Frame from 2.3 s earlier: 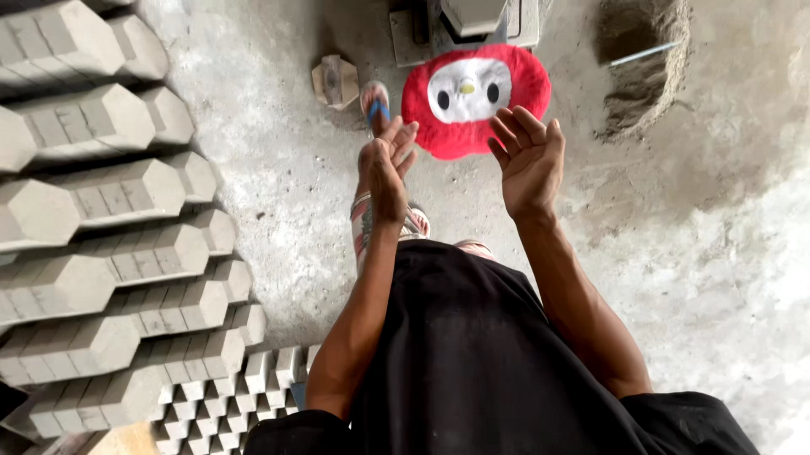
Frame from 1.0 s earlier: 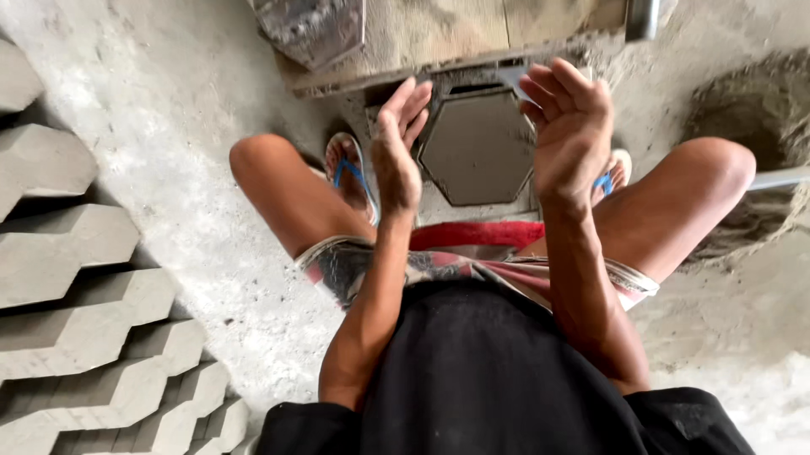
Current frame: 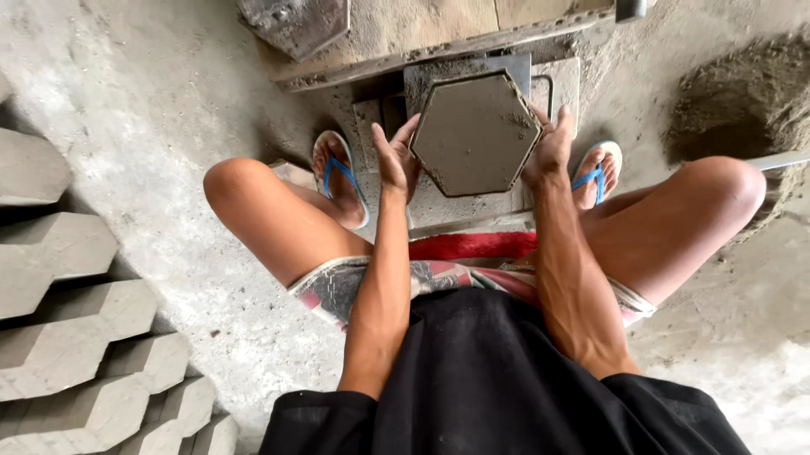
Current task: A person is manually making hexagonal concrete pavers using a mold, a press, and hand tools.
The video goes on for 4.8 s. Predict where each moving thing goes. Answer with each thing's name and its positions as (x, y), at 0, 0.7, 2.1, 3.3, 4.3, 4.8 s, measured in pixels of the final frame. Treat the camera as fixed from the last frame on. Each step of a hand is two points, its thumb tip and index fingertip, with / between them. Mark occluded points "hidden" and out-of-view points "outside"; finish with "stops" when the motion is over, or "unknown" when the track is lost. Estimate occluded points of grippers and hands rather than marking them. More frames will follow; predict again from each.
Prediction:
fresh hexagonal concrete paver: (475, 134) (457, 13) hidden hidden hidden hidden
left hand: (372, 122)/(419, 110) (268, 34)/outside unknown
right hand: (581, 111)/(541, 97) outside unknown

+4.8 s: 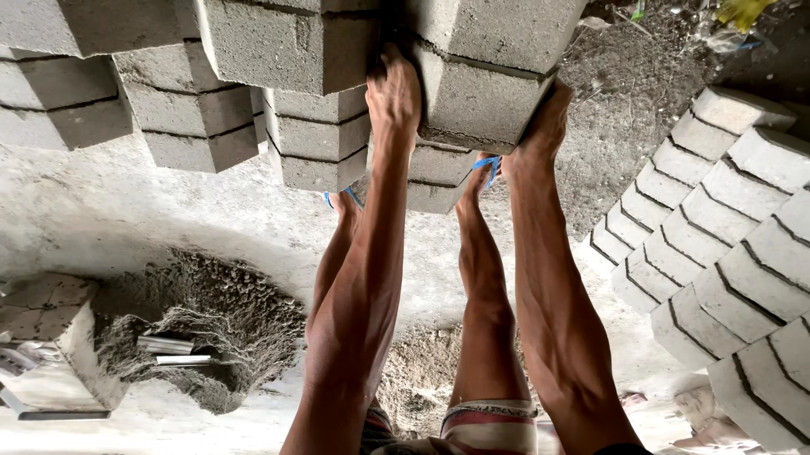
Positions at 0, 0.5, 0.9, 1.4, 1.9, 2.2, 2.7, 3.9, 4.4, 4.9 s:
dark hexagonal base plate: (466, 140) (469, 141) (475, 141) (441, 254) (49, 454) outside outside outside outside outside
left hand: (384, 63)/(397, 61) (379, 55)/(405, 53) (390, 105)/(404, 88) (348, 251)/(369, 217) (84, 444)/(107, 410) outside outside outside outside outside
right hand: (556, 81)/(539, 102) (551, 76)/(533, 85) (529, 124)/(519, 109) (519, 241)/(496, 228) outside outside outside outside outside outside

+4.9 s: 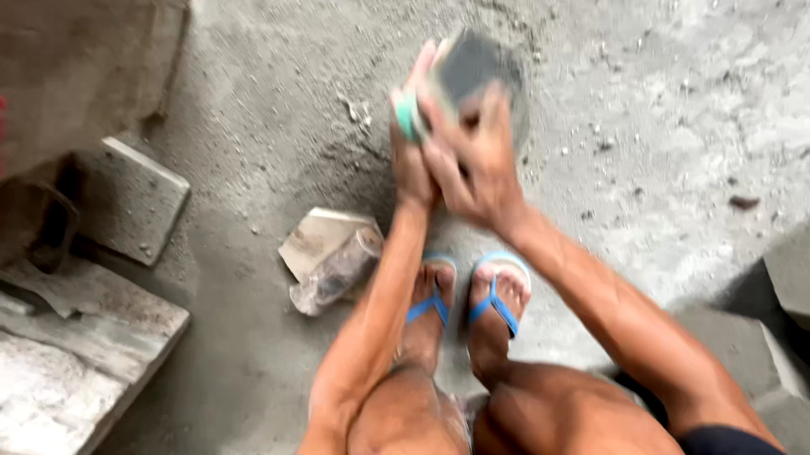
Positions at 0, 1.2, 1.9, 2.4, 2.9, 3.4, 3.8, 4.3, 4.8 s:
dark hexagonal base plate: (476, 86) (452, 105) (453, 140) (448, 138) (451, 109) (464, 118) (483, 143) (483, 118) (478, 159)
green scrub brush: (409, 116) (497, 121) (479, 128) (493, 85) (498, 92) (501, 29) (526, 83) (481, 147) (530, 45)
left hand: (399, 109)/(417, 81) (425, 134)/(425, 177) (435, 93)/(464, 68) (414, 148)/(435, 151) (396, 158)/(413, 125) (445, 158)/(434, 152) (426, 129)/(441, 96) (447, 95)/(417, 112) (422, 161)/(431, 137)
right hand: (451, 123)/(454, 67) (517, 138)/(542, 96) (479, 167)/(501, 127) (480, 137)/(483, 97) (506, 142)/(518, 96) (510, 104)/(531, 67) (498, 128)/(518, 104) (477, 171)/(479, 137) (559, 86)/(566, 32)

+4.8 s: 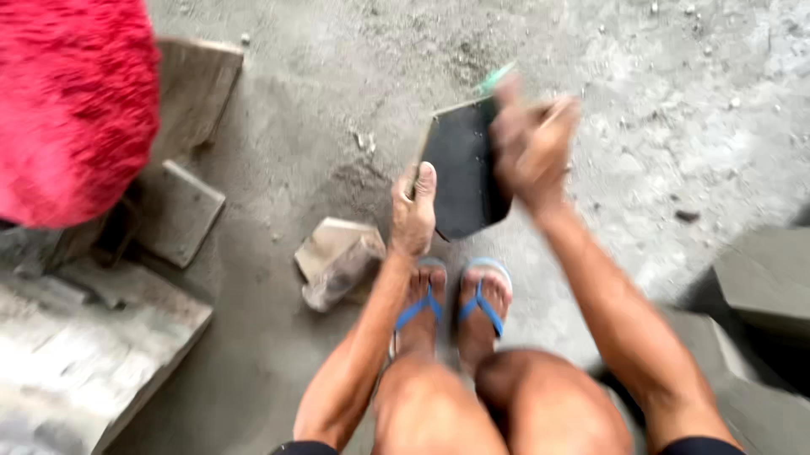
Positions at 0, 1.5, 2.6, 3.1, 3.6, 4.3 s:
dark hexagonal base plate: (464, 169) hidden outside outside outside hidden
green scrub brush: (497, 81) hidden hidden hidden hidden outside

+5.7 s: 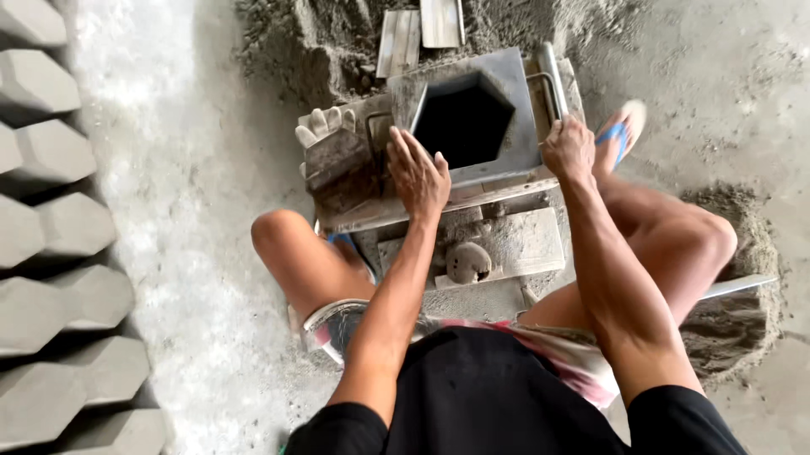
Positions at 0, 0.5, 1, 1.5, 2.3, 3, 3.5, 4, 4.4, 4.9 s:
ribbed metal scraper plate: (399, 43) (399, 43) (406, 55) (373, 92) (397, 55) outside (394, 23) (429, 80) (453, 73) outside
ribbed metal scraper plate: (442, 23) (442, 23) (443, 21) (483, 56) (477, 73) outside (492, 19) (488, 63) (496, 180) (465, 39)
left hand: (441, 159)/(404, 138) (368, 48)/(371, 42) (394, 49)/(383, 51) (363, 94)/(362, 100) (397, 61)/(392, 75) (408, 26)/(398, 16) (394, 35)/(380, 11) (442, 130)/(426, 109) (423, 97)/(428, 73) (380, 10)/outside
right hand: (558, 129)/(559, 126) outside/(521, 6) (447, 23)/(470, 8) (502, 52)/(507, 57) (484, 85)/(481, 96) (518, 19)/(517, 26) outside/(517, 16) (515, 87)/(507, 59) (524, 155)/(495, 161) (491, 25)/(493, 29)

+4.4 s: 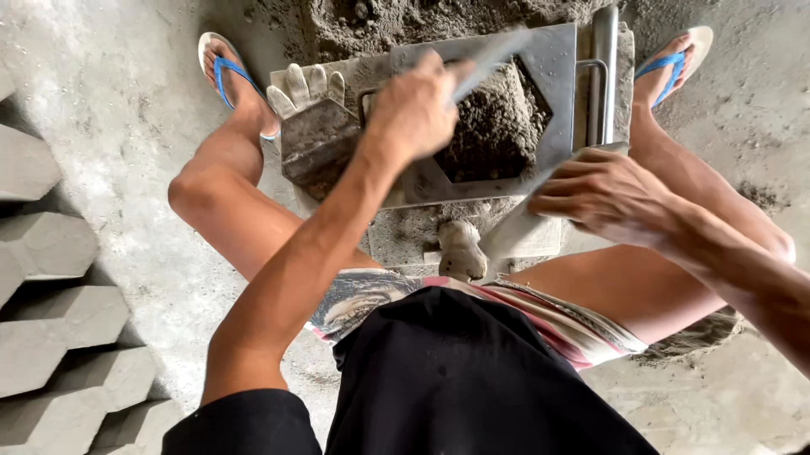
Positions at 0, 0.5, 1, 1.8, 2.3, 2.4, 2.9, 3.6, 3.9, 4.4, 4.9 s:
ribbed metal scraper plate: (487, 63) outside outside (374, 44) (441, 50) (446, 54) (484, 38) outside outside outside (437, 38)
ribbed metal scraper plate: (519, 225) outside (430, 25) outside (482, 76) (541, 32) (491, 202) outside (421, 28) outside (473, 74)
left hand: (442, 90)/(452, 54) outside outside (383, 87)/(387, 89) (428, 128)/(422, 73) (439, 136)/(430, 88) (443, 74)/(466, 29) outside outside (351, 7)/outside (413, 115)/(412, 63)
right hand: (558, 198)/(521, 201) outside (455, 33)/(466, 37) outside/(482, 6) (529, 95)/(493, 88) (554, 100)/(538, 50) (545, 185)/(504, 188) outside (445, 39)/(460, 41) outside/(489, 10) (538, 79)/(496, 76)

